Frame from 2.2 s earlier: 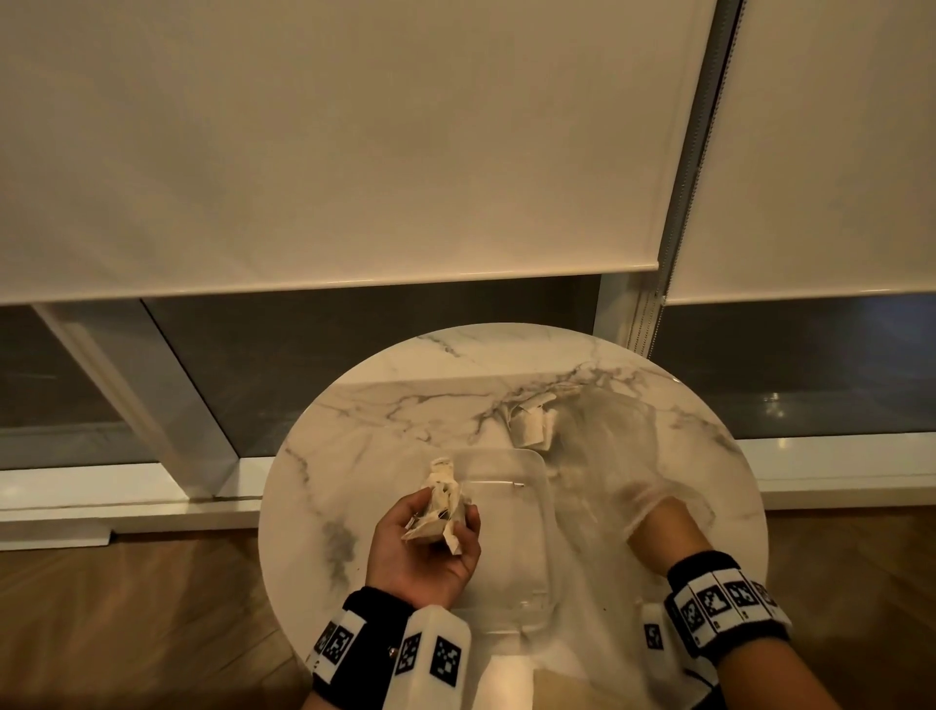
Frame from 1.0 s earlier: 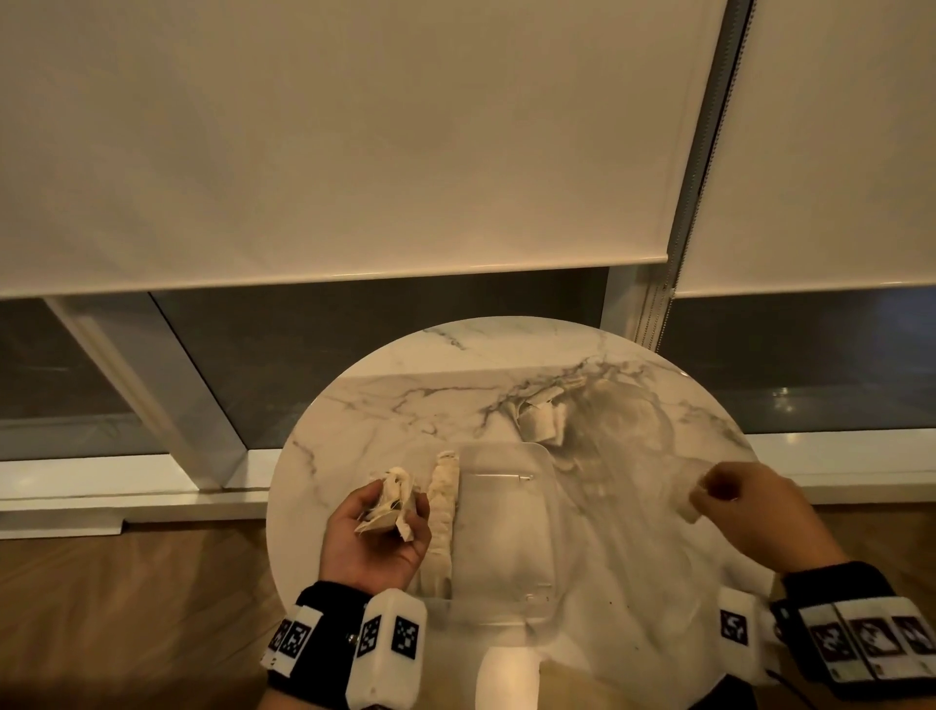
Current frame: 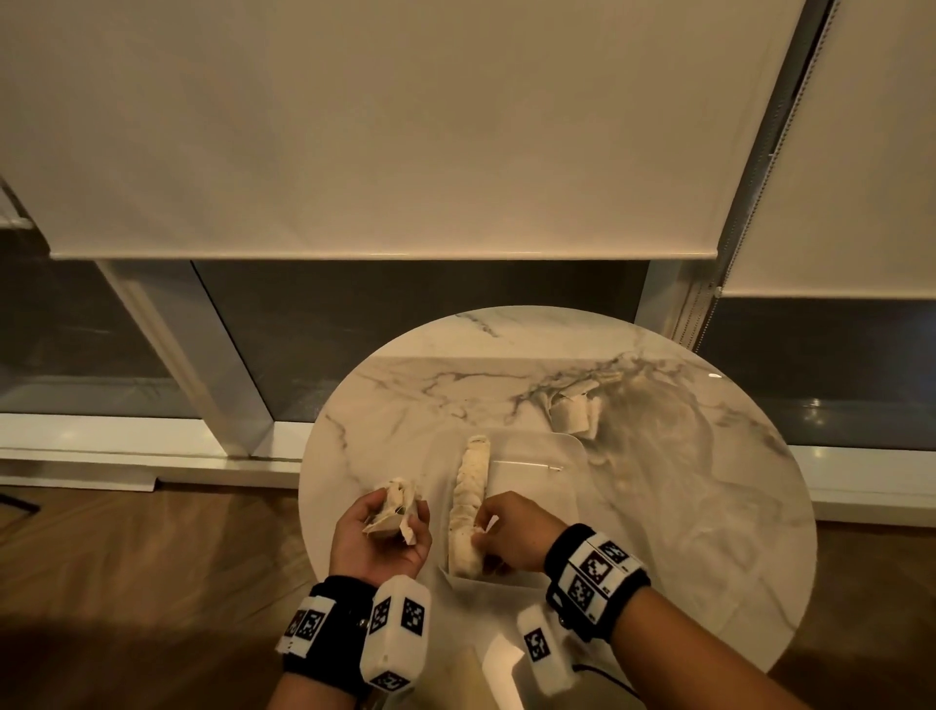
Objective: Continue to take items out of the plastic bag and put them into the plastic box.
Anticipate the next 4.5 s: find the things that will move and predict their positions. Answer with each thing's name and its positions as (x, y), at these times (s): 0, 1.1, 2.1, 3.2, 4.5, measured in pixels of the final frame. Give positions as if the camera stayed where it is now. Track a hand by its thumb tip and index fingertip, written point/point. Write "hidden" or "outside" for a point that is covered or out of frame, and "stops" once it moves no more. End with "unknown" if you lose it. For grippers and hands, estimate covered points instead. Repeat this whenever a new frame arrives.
bunch of white tea bags: (393, 511) (405, 525) (402, 524) (399, 521) (429, 507)
left hand: (396, 492)/(409, 488) (408, 503)/(421, 502) (404, 505)/(418, 503) (403, 502)/(415, 497) (430, 484)/(445, 483)
right hand: (470, 536)/(474, 535) (473, 567)/(484, 531) (492, 560)/(479, 560) (477, 558)/(497, 538) (460, 497)/(472, 517)

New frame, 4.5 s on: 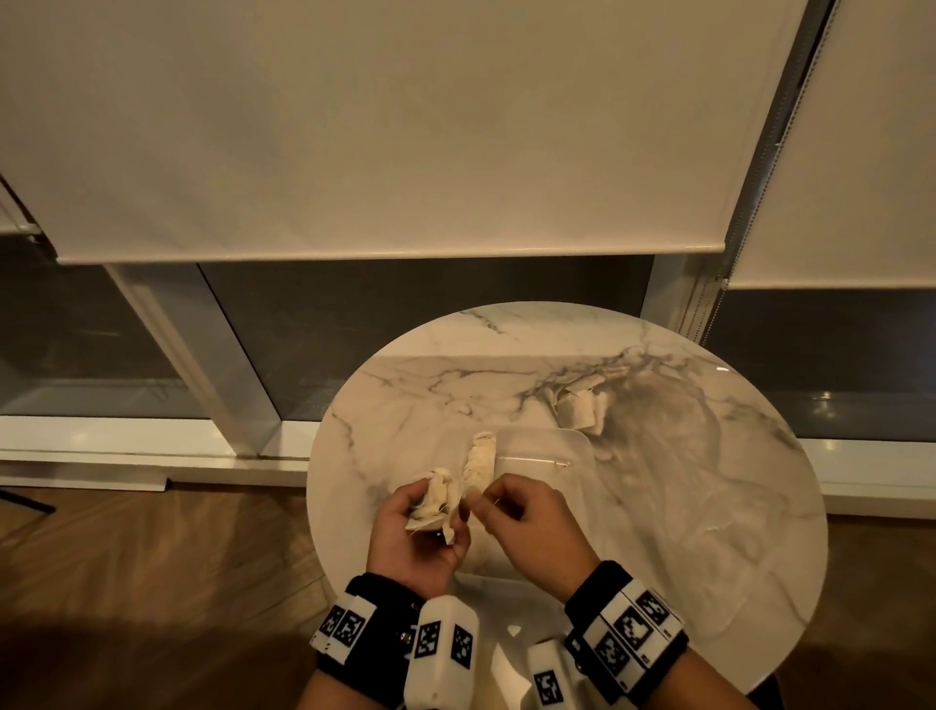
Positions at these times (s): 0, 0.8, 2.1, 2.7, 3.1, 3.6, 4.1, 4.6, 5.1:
bunch of white tea bags: (436, 505) (466, 511) (420, 503) (430, 499) (455, 496) (456, 491) (448, 493) (422, 504) (412, 506)
white tea bag: (456, 501) (523, 462) (507, 451) stops
white tea bag: hidden hidden hidden hidden hidden (465, 517) (454, 524) (511, 469) (503, 463)
left hand: (436, 482)/(451, 480) (468, 484)/(488, 482) (422, 479)/(438, 477) (429, 473)/(445, 474) (450, 471)/(473, 467) (451, 470)/(475, 468) (445, 473)/(476, 467) (418, 483)/(438, 482) (408, 484)/(428, 482)
right hand: (466, 494)/(479, 514) (519, 467)/(524, 470) (512, 431)/(519, 421) (522, 416)/(528, 424) (478, 485)/(493, 498) (458, 530)/(466, 525) (466, 514)/(462, 508) (518, 458)/(520, 461) (516, 446)/(515, 448)

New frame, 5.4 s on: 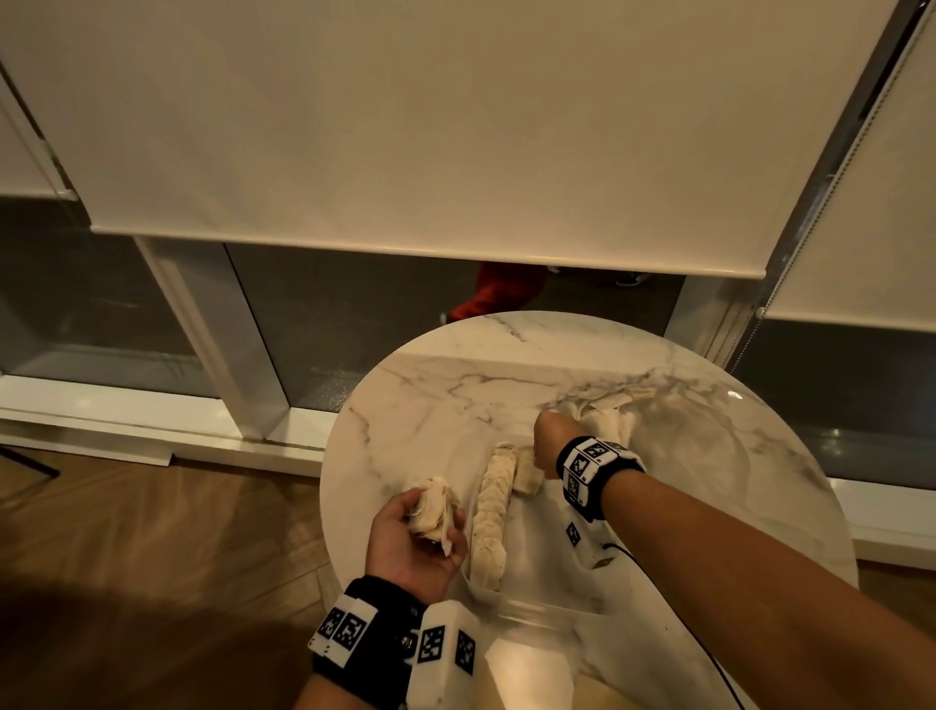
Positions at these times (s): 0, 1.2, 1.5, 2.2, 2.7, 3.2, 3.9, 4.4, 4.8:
bunch of white tea bags: (433, 512) (449, 512) (472, 505) (517, 529) (548, 552) (550, 548) (539, 535) (514, 526) (491, 519)
white tea bag: hidden hidden hidden hidden (538, 506) (549, 501) (608, 459) (637, 436) (603, 448)
left hand: (430, 490)/(448, 491) (444, 488)/(464, 490) (467, 480)/(490, 481) (535, 502)/(543, 493) (565, 523)/(571, 506) (568, 524)/(575, 509) (551, 514)/(556, 508) (522, 506)/(531, 501) (498, 496)/(506, 493)
right hand: (542, 453)/(548, 447) (543, 468)/(559, 468) (540, 477)/(542, 476) (546, 494)/(553, 484) (560, 491)/(559, 494) (566, 486)/(570, 490) (636, 449)/(635, 440) (642, 441)/(653, 416) (609, 445)/(604, 437)

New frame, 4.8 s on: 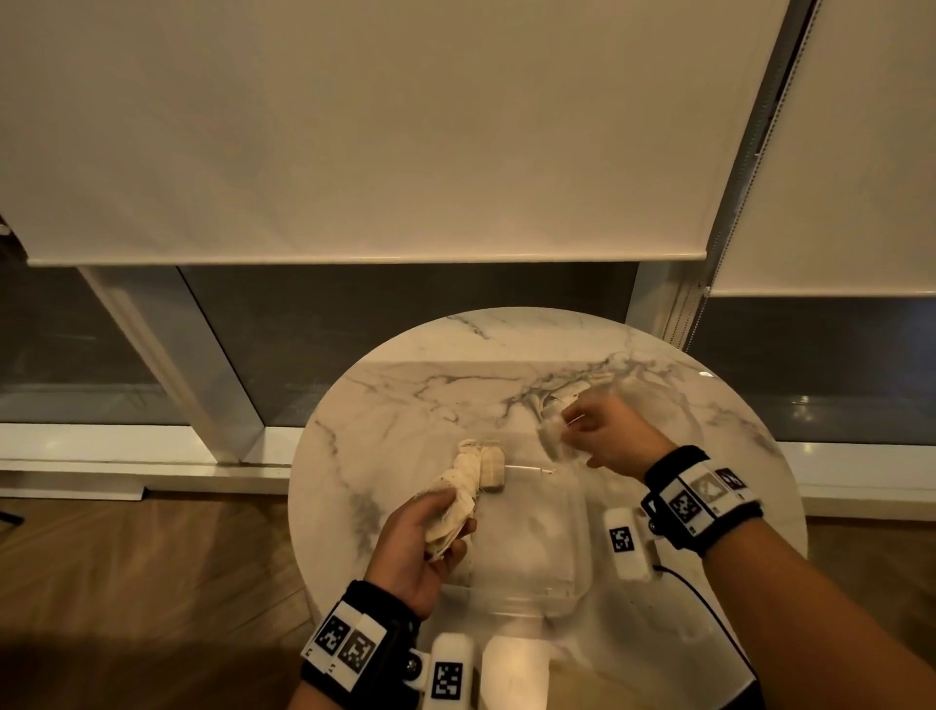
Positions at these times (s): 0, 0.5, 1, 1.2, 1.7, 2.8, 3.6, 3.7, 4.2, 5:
bunch of white tea bags: (450, 517) (446, 518) (442, 515) (442, 514) (442, 512) (500, 542) (481, 531) (467, 529) (425, 518) (420, 517)
white tea bag: (557, 436) (550, 481) (547, 467) (546, 468) (545, 466) (502, 497) (519, 469) (529, 461) (523, 497) (535, 493)
left hand: (456, 494)/(464, 490) (448, 496)/(457, 490) (448, 495)/(454, 488) (448, 493)/(456, 488) (448, 492)/(454, 487) (503, 522)/(523, 501) (483, 512)/(500, 493) (470, 509)/(484, 493) (414, 490)/(434, 488) (419, 489)/(434, 484)
right hand: (562, 433)/(557, 425) (551, 464)/(545, 464) (555, 446)/(541, 443) (551, 440)/(538, 438) (552, 435)/(537, 435) (513, 490)/(509, 493) (541, 458)/(537, 464) (540, 446)/(539, 452) (517, 470)/(507, 472) (546, 484)/(549, 469)

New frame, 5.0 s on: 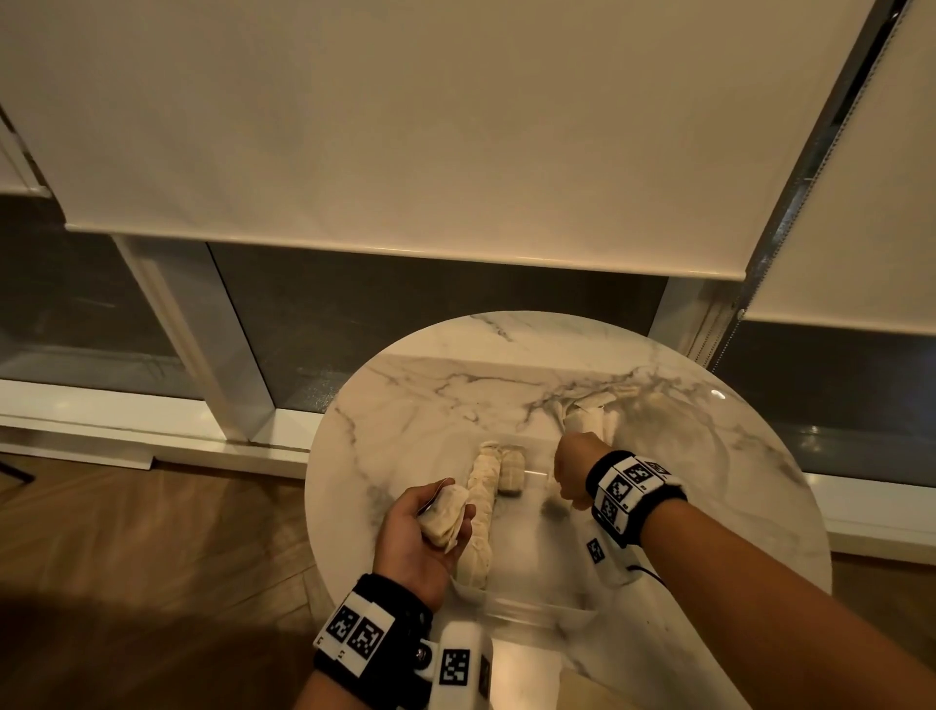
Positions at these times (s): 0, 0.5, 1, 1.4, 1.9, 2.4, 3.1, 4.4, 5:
bunch of white tea bags: (445, 515) (441, 516) (439, 518) (437, 518) (436, 523) (435, 525) (444, 521) (496, 505) (494, 527)
white tea bag: (556, 502) (561, 507) (554, 512) (522, 499) (510, 484) (511, 480) (509, 481) (519, 475) (519, 475)
left hand: (445, 487)/(461, 483) (442, 486)/(457, 481) (441, 488)/(455, 485) (437, 488)/(451, 485) (436, 492)/(450, 489) (436, 496)/(450, 494) (446, 495)/(459, 492) (499, 511)/(500, 474) (511, 495)/(513, 489)
right hand: (568, 493)/(571, 479) (561, 482)/(559, 472) (543, 510)/(551, 493) (531, 493)/(521, 485) (516, 473)/(516, 464) (507, 468)/(524, 465) (520, 476)/(507, 471) (555, 502)/(555, 504) (564, 499)/(542, 497)

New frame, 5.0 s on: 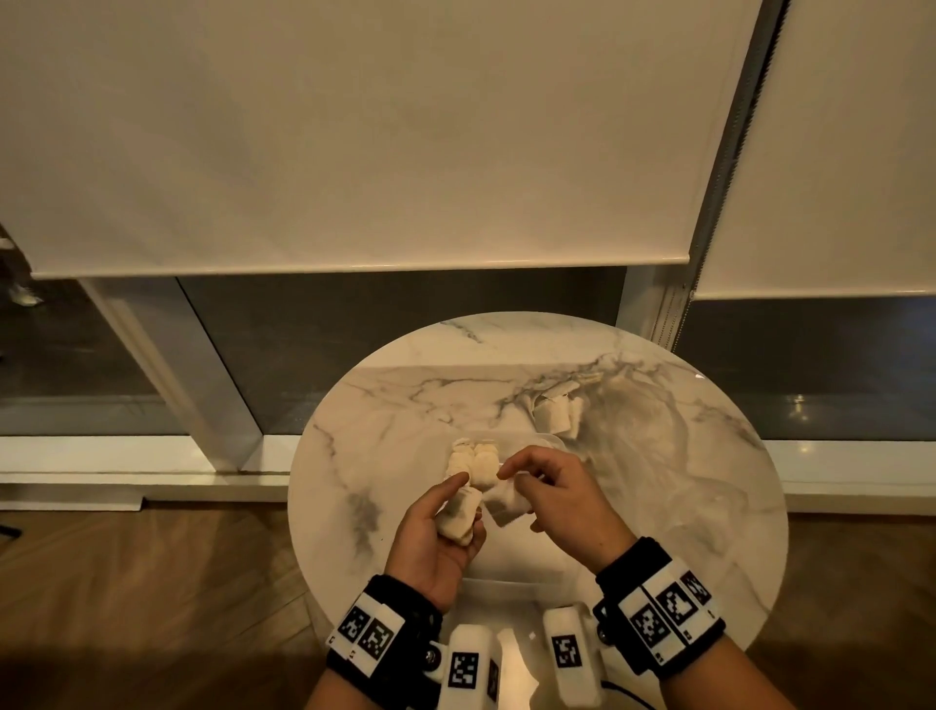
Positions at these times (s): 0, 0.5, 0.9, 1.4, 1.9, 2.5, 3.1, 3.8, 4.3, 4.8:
bunch of white tea bags: (459, 514) (478, 526) (475, 521) (435, 522) (417, 520) (420, 522) (420, 523) (421, 532) (421, 522) (457, 500)
white tea bag: (506, 501) (500, 486) (487, 475) (489, 464) (488, 497) (479, 484) (480, 478) stops
left hand: (471, 482)/(476, 477) (489, 485)/(497, 482) (483, 488)/(487, 485) (444, 489)/(451, 483) (415, 512)/(420, 492) (417, 513)/(422, 496) (417, 511)/(421, 495) (421, 509)/(427, 494) (416, 493)/(425, 484) (451, 503)/(454, 469)
right hand: (522, 480)/(500, 480) (501, 470)/(496, 446) (504, 464)/(502, 466) (509, 446)/(510, 454) (500, 478)/(500, 482) (491, 475)/(493, 468) (497, 461)/(499, 455) (478, 494)/(503, 483) (495, 451)/(506, 458) (484, 476)/(484, 488)

